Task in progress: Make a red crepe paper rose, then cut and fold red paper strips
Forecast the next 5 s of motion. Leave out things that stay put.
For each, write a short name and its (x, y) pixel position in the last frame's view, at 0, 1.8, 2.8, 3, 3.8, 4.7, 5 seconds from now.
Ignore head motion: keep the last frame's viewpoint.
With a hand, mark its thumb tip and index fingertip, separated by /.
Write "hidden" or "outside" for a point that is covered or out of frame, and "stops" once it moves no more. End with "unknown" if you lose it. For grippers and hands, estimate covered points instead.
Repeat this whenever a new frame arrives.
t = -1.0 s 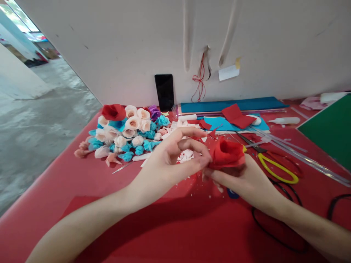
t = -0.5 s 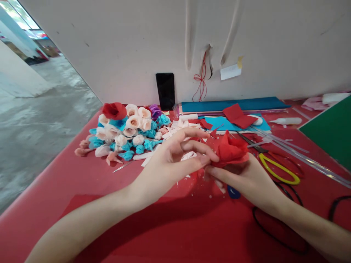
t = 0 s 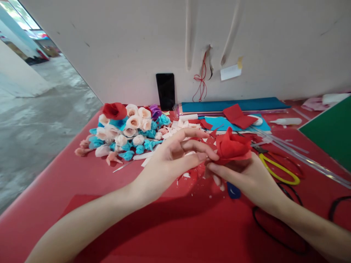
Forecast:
red crepe paper rose: (233, 148) (219, 175) (212, 175) (213, 175) (212, 178) (213, 170) (216, 167)
left hand: (207, 152)/(210, 138) (236, 215)/(231, 159) (210, 180)/(229, 154) (207, 176)/(228, 153) (207, 178)/(223, 151) (205, 158)/(216, 143) (203, 151)/(212, 136)

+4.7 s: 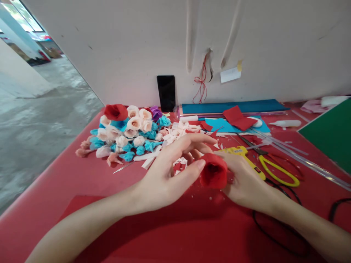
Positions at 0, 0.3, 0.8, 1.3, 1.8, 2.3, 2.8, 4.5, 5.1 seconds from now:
red crepe paper rose: (213, 172) (217, 169) (217, 164) (203, 160) (201, 162) (236, 178) (237, 180) (237, 191) (233, 188)
red crepe paper petal: (151, 182) (151, 182) (151, 182) (151, 182) (143, 190) (173, 166) (183, 151) (223, 173) (211, 175)
left hand: (205, 160)/(216, 145) (203, 153)/(212, 138) (181, 141)/(184, 151) (151, 181)/(160, 172) (146, 177)/(150, 178) (158, 159)/(162, 159) (176, 137)/(180, 135) (207, 171)/(238, 162) (223, 188)/(243, 163)
right hand: (216, 175)/(212, 176) (216, 174)/(213, 177) (214, 170)/(205, 168) (194, 176)/(202, 186) (192, 180)/(196, 183) (209, 182)/(197, 167) (201, 168)/(203, 146) (218, 169)/(218, 182) (227, 166)/(229, 184)

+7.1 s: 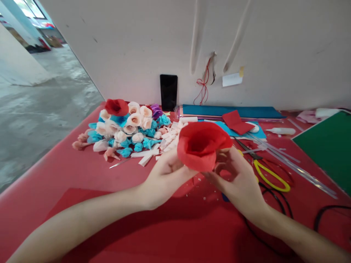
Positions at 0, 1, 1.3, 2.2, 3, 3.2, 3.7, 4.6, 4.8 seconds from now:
red crepe paper rose: (203, 146) (215, 154) (213, 151) (195, 161) (193, 164) (191, 162) (195, 161) (193, 165) (193, 166)
red crepe paper petal: (208, 128) (216, 136) (215, 135) (183, 150) (176, 159) (175, 158) (181, 154) (184, 167) (183, 168)
left hand: (201, 161)/(207, 156) (209, 171)/(215, 163) (209, 168)/(217, 159) (194, 183)/(201, 176) (190, 176)/(194, 182) (187, 171)/(191, 181) (184, 168)/(179, 161) (179, 163)/(180, 161) (176, 160)/(177, 158)
right hand: (200, 170)/(210, 159) (198, 178)/(203, 171) (201, 173)/(204, 170) (207, 180)/(215, 192) (197, 182)/(196, 193) (198, 183)/(197, 194) (204, 174)/(203, 187) (202, 183)/(203, 191) (202, 184)/(202, 193)

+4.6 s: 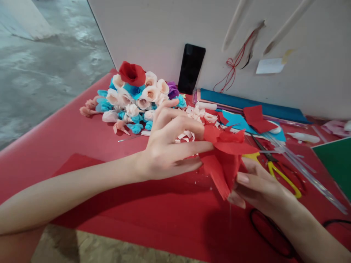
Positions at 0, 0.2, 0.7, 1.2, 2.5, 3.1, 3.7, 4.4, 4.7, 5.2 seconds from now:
red crepe paper rose: (227, 155) (226, 157) (221, 159) (223, 159) (224, 171) (213, 171) (209, 173) (214, 166) (215, 165) (211, 163)
red crepe paper petal: (213, 155) (212, 157) (201, 155) (205, 155) hidden hidden hidden hidden hidden hidden
left hand: (207, 150)/(211, 148) (204, 146)/(208, 144) (213, 163)/(200, 147) (210, 155)/(204, 151) (214, 182)/(204, 189) (212, 179)/(221, 191) (213, 171)/(231, 172) (212, 164)/(213, 174) (207, 165)/(209, 171) (203, 169)/(204, 174)
right hand: (236, 177)/(232, 185) (235, 178)/(232, 188) (225, 181)/(225, 191) (224, 181)/(221, 187) unknown

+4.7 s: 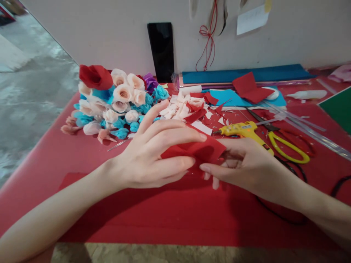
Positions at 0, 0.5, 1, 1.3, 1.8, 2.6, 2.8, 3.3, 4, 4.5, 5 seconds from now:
red crepe paper rose: (196, 153) (193, 152) (194, 148) (194, 150) (192, 162) (189, 167) (191, 167) (191, 166) (192, 162) stops
left hand: (188, 155)/(190, 161) (185, 160)/(187, 165) (190, 156)/(188, 158) (189, 155)/(203, 137) (184, 159)/(196, 146) (190, 166)/(197, 160) (190, 165)/(195, 167) (186, 164)/(201, 176) (189, 169)/(190, 173) (187, 164)/(185, 172) (182, 164)/(186, 171)
right hand: (200, 167)/(205, 169) (205, 167)/(219, 178) (206, 161)/(214, 169) (206, 163)/(218, 172) (208, 167)/(209, 179) (209, 169)/(194, 162) (212, 172)/(197, 166) (212, 173)/(195, 169) (210, 172)/(195, 168) (209, 172)/(196, 165) (206, 171)/(197, 162)

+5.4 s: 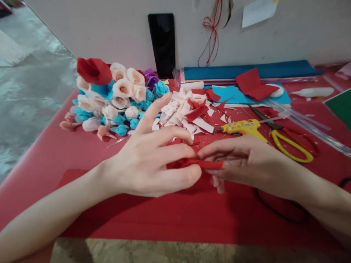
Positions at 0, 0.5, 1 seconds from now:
red crepe paper rose: (194, 162) (193, 167) (198, 156)
right hand: (212, 170)/(200, 162) (206, 176)/(202, 166) (207, 146)/(208, 153)

